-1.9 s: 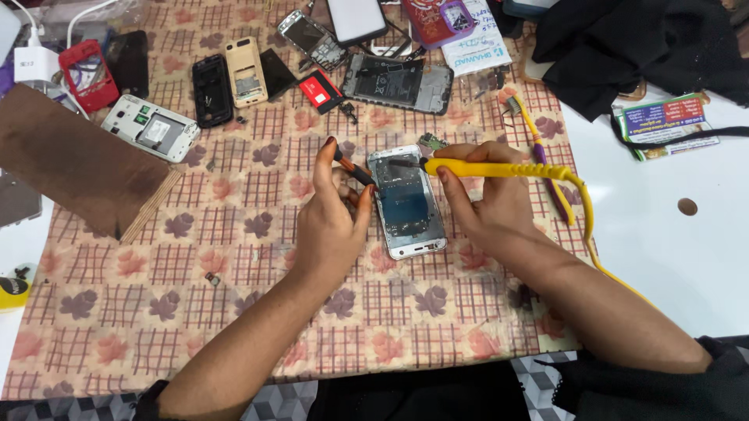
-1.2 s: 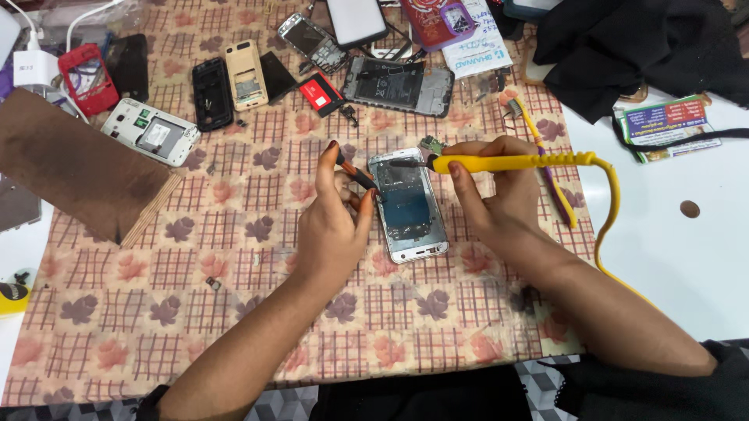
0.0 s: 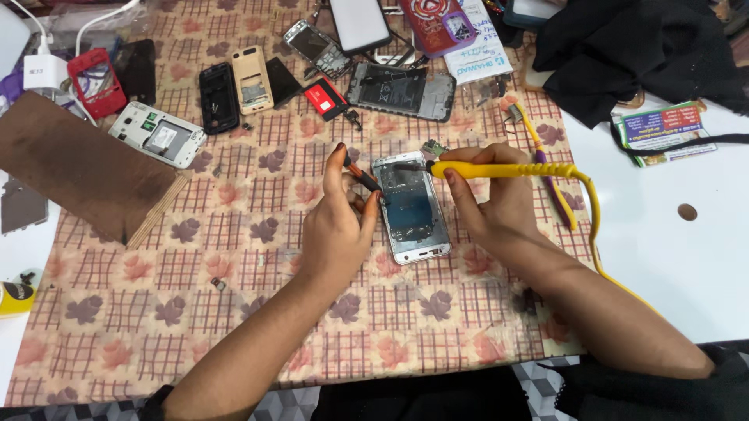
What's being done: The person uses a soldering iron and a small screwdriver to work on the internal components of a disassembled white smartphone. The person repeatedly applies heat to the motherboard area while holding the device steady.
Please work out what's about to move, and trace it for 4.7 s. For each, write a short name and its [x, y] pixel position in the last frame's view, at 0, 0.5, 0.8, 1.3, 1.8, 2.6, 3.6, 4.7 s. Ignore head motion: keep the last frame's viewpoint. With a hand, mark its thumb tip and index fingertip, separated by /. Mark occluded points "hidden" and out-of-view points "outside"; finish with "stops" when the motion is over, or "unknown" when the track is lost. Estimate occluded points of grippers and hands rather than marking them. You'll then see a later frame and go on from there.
yellow soldering iron: [482, 171] [482, 174] [484, 175] [486, 171] [486, 171] [462, 209] [486, 176] [504, 158]
right hand: [451, 176]/[481, 160] [447, 179]/[469, 167] [449, 179]/[477, 164] [451, 176]/[481, 160] [451, 175]/[480, 164] [432, 201]/[449, 205] [454, 179]/[476, 170] [471, 162]/[499, 148]

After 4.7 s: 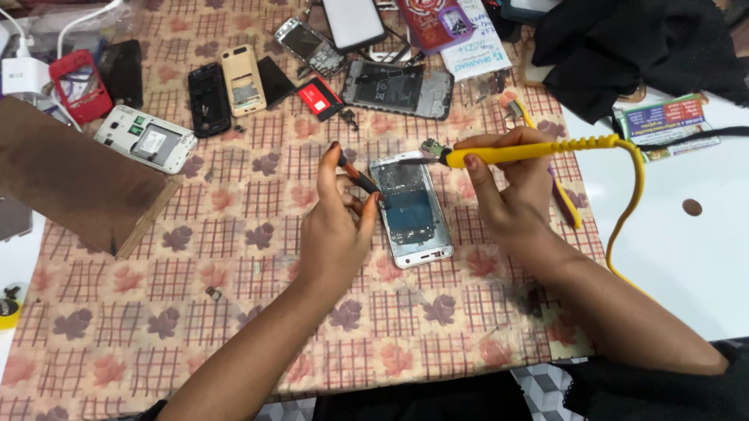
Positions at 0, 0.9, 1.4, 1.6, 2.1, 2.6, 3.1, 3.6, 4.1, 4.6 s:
yellow soldering iron: [506, 153] [501, 157] [504, 157] [499, 155] [507, 155] [503, 158] [488, 180] [515, 150] [500, 165] [507, 160]
left hand: [374, 201]/[330, 148] [365, 198]/[318, 147] [354, 207]/[332, 165] [357, 208]/[340, 167] [351, 207]/[335, 157] [355, 200]/[326, 152] [360, 202]/[340, 158] [362, 201]/[338, 156] [368, 200]/[338, 156] [372, 203]/[340, 159]
right hand: [472, 159]/[501, 144] [467, 164]/[495, 150] [473, 167]/[500, 148] [469, 161]/[498, 147] [473, 161]/[504, 146] [471, 164]/[500, 149] [453, 178]/[480, 166] [479, 150]/[511, 138] [466, 169]/[496, 153] [471, 160]/[493, 153]

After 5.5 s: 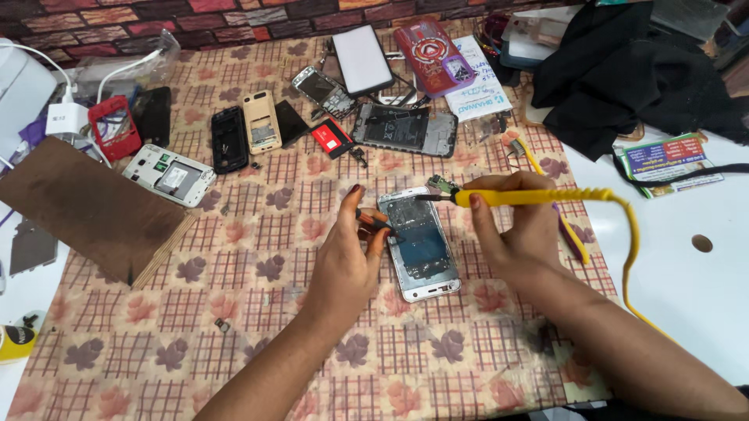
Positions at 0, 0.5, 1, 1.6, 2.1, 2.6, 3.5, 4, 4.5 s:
yellow soldering iron: [510, 198] [507, 200] [507, 207] [488, 231] [507, 206] [510, 198] [516, 197] [514, 199] [503, 209]
right hand: [479, 201]/[506, 190] [471, 201]/[489, 193] [472, 207]/[499, 193] [458, 226]/[458, 219] [472, 206]/[503, 193] [476, 200]/[508, 188] [480, 199]/[513, 183] [481, 201]/[511, 185] [469, 208]/[498, 194]

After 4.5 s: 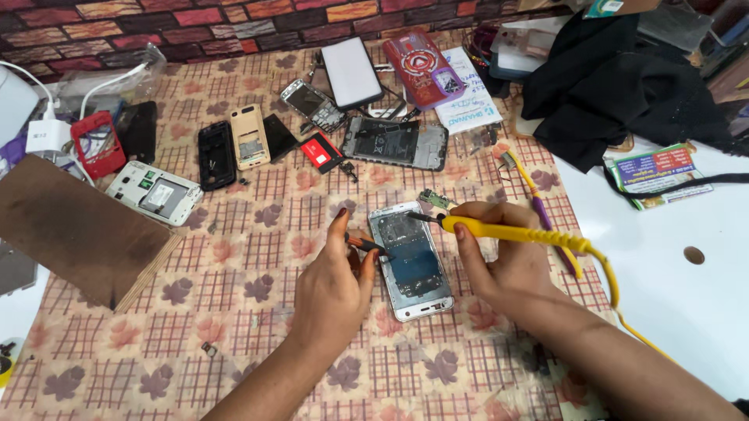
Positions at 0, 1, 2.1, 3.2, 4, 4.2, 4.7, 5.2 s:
yellow soldering iron: [494, 230] [503, 215] [506, 218] [525, 216] [526, 218] [522, 219] [523, 215] [514, 220]
right hand: [460, 229]/[489, 216] [469, 216]/[499, 205] [474, 221]/[504, 207] [494, 218]/[523, 200] [485, 219]/[519, 204] [484, 220]/[519, 201] [481, 212]/[521, 198] [477, 221]/[511, 210]

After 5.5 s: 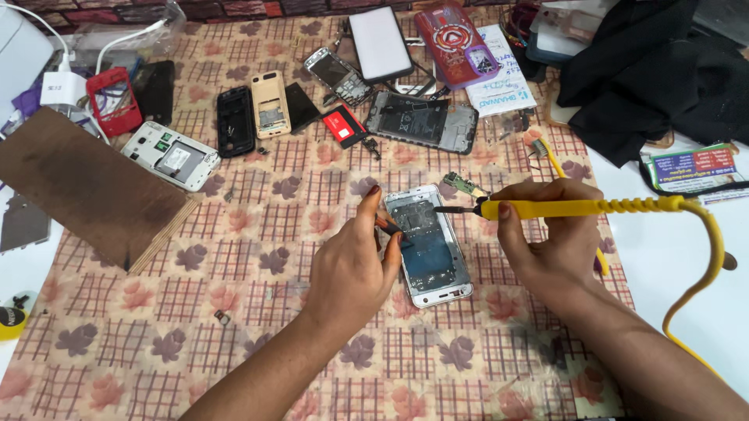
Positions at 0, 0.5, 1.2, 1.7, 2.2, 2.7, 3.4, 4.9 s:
yellow soldering iron: [545, 208] [534, 221] [551, 199] [546, 204] [551, 203] [517, 243] [546, 194] [555, 190]
left hand: [397, 237]/[374, 190] [400, 236]/[376, 193] [409, 241]/[386, 202] [402, 235]/[375, 194] [398, 234]/[370, 189] [397, 235]/[372, 193] [403, 234]/[377, 193] [402, 237]/[379, 197]
right hand: [503, 209]/[542, 197] [493, 216]/[530, 202] [510, 201]/[550, 190] [503, 205]/[545, 190] [507, 203]/[547, 191] [474, 237]/[487, 242] [509, 196]/[545, 185] [519, 189]/[552, 180]

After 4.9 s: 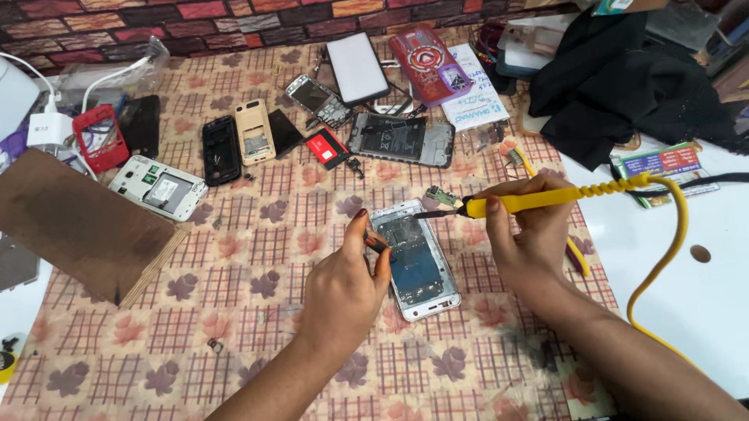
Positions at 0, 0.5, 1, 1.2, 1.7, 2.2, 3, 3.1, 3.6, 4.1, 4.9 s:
yellow soldering iron: [527, 201] [516, 212] [490, 242] [517, 186] [518, 200] [508, 215] [510, 219] [517, 209] [500, 233] [495, 239] [511, 211]
left hand: [386, 255]/[361, 218] [387, 252]/[359, 214] [391, 253]/[370, 222] [392, 254]/[370, 221] [392, 256]/[370, 224] [392, 255]/[370, 222] [394, 257]/[373, 227] [393, 257]/[372, 227] [393, 258]/[370, 227] [391, 256]/[369, 225] [383, 254]/[354, 212]
right hand: [493, 202]/[524, 192] [480, 211]/[512, 203] [448, 243]/[466, 243] [487, 190]/[511, 178] [487, 206]/[517, 193] [472, 216]/[507, 207] [473, 219]/[507, 208] [482, 211]/[512, 198] [465, 234]/[495, 219] [461, 239]/[490, 224] [479, 217]/[510, 200]

